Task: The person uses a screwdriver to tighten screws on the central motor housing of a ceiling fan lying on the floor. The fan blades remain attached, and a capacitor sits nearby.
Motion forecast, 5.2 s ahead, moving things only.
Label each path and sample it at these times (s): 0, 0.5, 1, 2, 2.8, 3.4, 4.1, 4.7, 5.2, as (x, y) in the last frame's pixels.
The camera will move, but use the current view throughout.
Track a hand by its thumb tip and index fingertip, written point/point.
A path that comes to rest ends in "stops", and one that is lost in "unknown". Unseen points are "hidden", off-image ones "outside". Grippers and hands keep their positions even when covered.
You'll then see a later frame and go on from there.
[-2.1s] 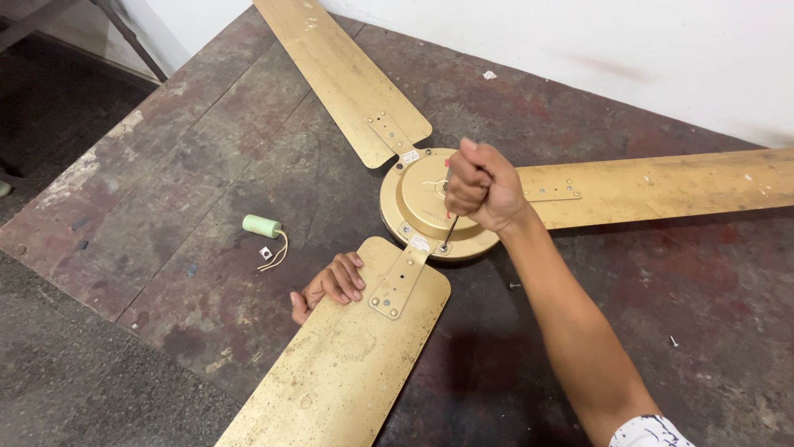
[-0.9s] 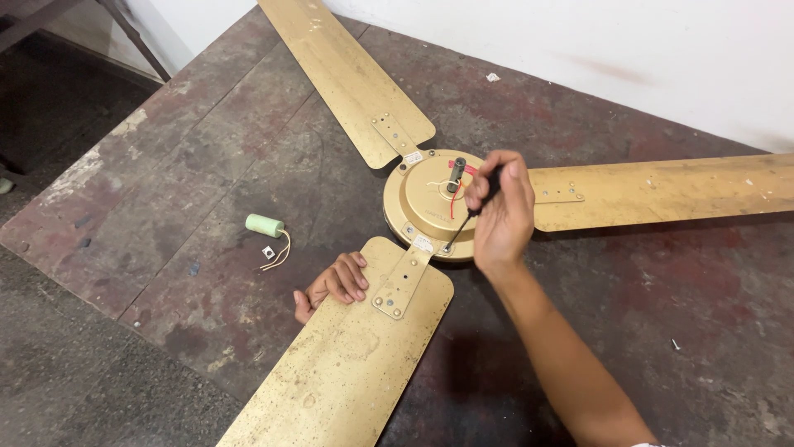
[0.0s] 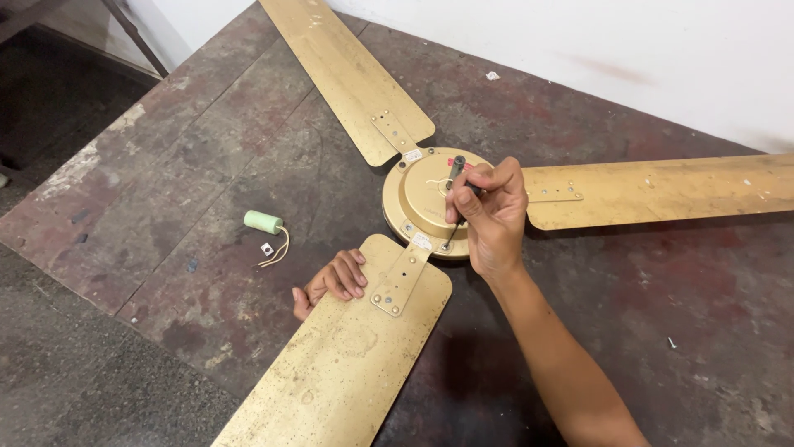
black screwdriver: (464, 214) (468, 212) (471, 217) (478, 220) (481, 217) (479, 213) (473, 212) (475, 225) (492, 207)
left hand: (293, 288)/(349, 299) (299, 296)/(344, 287) (342, 312)/(350, 302) (469, 297)/(454, 282) (456, 279)/(395, 215) (436, 271)/(391, 216) (428, 267)/(391, 213) (409, 247)/(390, 213) (396, 236)/(383, 230)
right hand: (462, 189)/(481, 189) (469, 174)/(490, 175) (473, 174)/(492, 178) (485, 184)/(507, 188) (491, 201)/(506, 179) (485, 199)/(502, 171) (477, 202)/(481, 172) (478, 226)/(483, 204) (510, 187)/(519, 167)

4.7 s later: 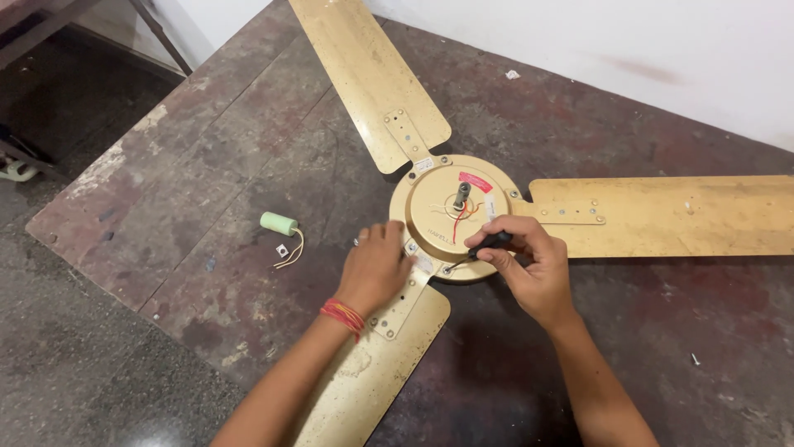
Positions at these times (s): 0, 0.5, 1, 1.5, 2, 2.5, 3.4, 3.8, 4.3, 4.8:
black screwdriver: (480, 250) (501, 226) (479, 195) (475, 189) (475, 194) (476, 196) (482, 237) (474, 241) (452, 232) (447, 233)
left hand: (415, 261)/(396, 226) (402, 250)/(390, 242) (392, 251)/(386, 242) (390, 248)/(391, 237) (394, 251)/(385, 241) (396, 251)/(385, 244) (390, 240)/(388, 231) (408, 225)/(408, 204) (433, 186)/(444, 163) (477, 231)/(491, 211)
right hand: (483, 250)/(489, 228) (520, 206)/(530, 184) (449, 204)/(447, 187) (446, 190)/(459, 188) (444, 193)/(457, 192) (444, 196)/(458, 193) (510, 191)/(504, 230) (495, 198)/(491, 237) (472, 196)/(441, 217) (478, 228)/(463, 228)

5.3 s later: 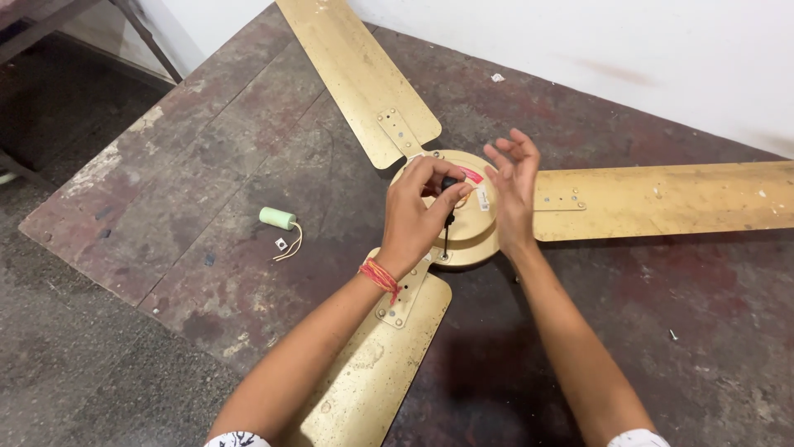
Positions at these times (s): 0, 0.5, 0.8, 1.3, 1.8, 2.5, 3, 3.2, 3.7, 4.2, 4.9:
black screwdriver: (448, 216) (439, 229) (444, 239) hidden hidden (440, 231) (436, 239) (420, 229) (438, 229) (439, 232) (441, 235)
left hand: (470, 187)/(457, 179) (442, 185)/(442, 210) (462, 187)/(455, 224) (425, 185)/(436, 216) (497, 205)/(468, 229) (439, 170)/(426, 209) (428, 186)/(435, 219) (385, 170)/(395, 205) (431, 171)/(420, 208) (452, 210)/(451, 245) (438, 187)/(433, 226)
right hand: (507, 164)/(513, 132) (456, 183)/(445, 173) (453, 184)/(445, 173) (454, 182)/(447, 175) (444, 197)/(449, 176) (452, 182)/(451, 174) stops

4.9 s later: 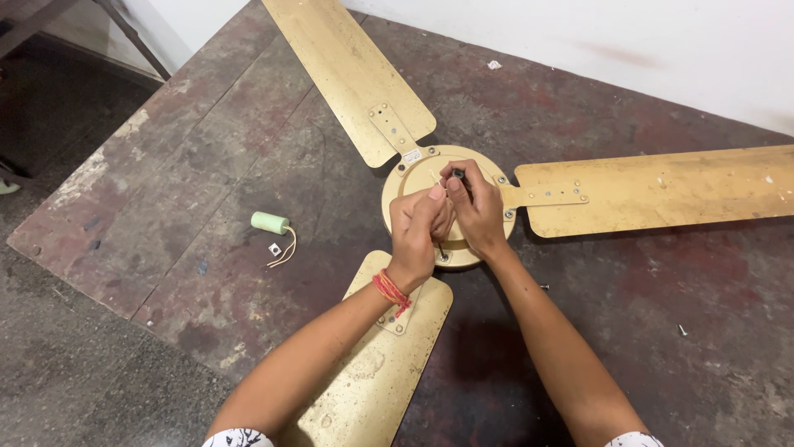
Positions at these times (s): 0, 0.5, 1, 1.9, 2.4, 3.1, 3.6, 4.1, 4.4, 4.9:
left hand: (432, 188)/(428, 229) (446, 198)/(435, 236) (455, 188)/(460, 210) (502, 226)/(461, 250) (457, 206)/(445, 245) (491, 216)/(440, 237) (456, 183)/(458, 208) (461, 200)/(447, 243) (486, 196)/(452, 234) (488, 200)/(441, 227)

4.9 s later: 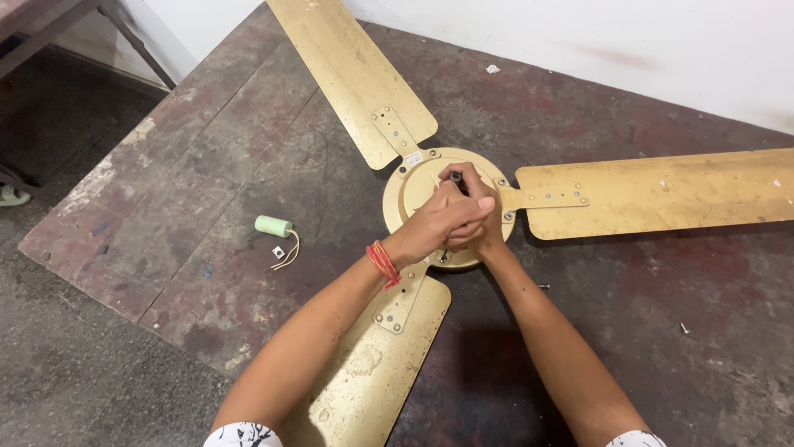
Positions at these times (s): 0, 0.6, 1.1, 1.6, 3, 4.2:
black screwdriver: (448, 246) (450, 244) hidden hidden (337, 216) (337, 221)
small metal screw: hidden hidden hidden hidden (538, 285) (404, 240)
left hand: (485, 200)/(439, 228) (496, 209)/(444, 228) (455, 185)/(441, 231) (490, 218)/(445, 247) (290, 171)/(308, 201) (293, 175)/(308, 207)
right hand: (441, 187)/(448, 175) (443, 183)/(447, 177) (446, 184)/(445, 176) (443, 181)/(445, 176) (544, 287)/(538, 275) (408, 240)/(405, 227)

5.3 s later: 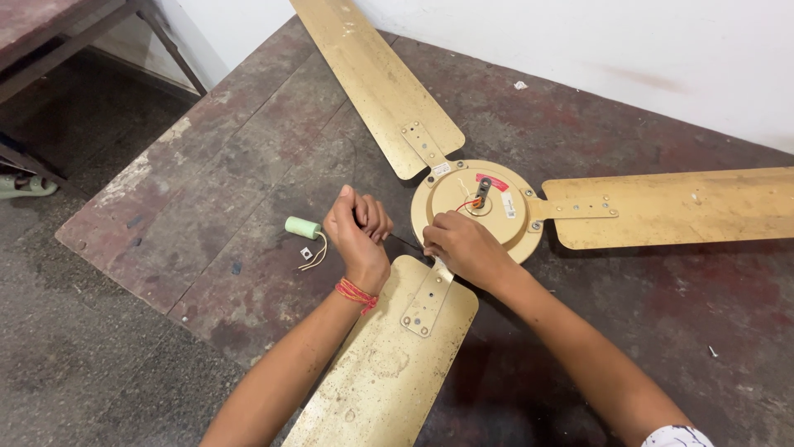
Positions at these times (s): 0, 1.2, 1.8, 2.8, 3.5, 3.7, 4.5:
black screwdriver: (378, 230) (381, 234) (384, 228) (380, 230) (369, 222) (394, 223) (464, 218)
left hand: (345, 186)/(356, 222) (344, 186)/(356, 223) (345, 181)/(356, 216) (342, 183)/(353, 217) (335, 178)/(348, 211) (366, 183)/(381, 212) (387, 278)/(394, 241)
right hand: (428, 252)/(433, 245) (435, 253)/(427, 246) (435, 246)/(428, 240) (426, 259)/(437, 243) (425, 253)/(424, 234) (418, 258)/(416, 221) (441, 227)/(439, 232)

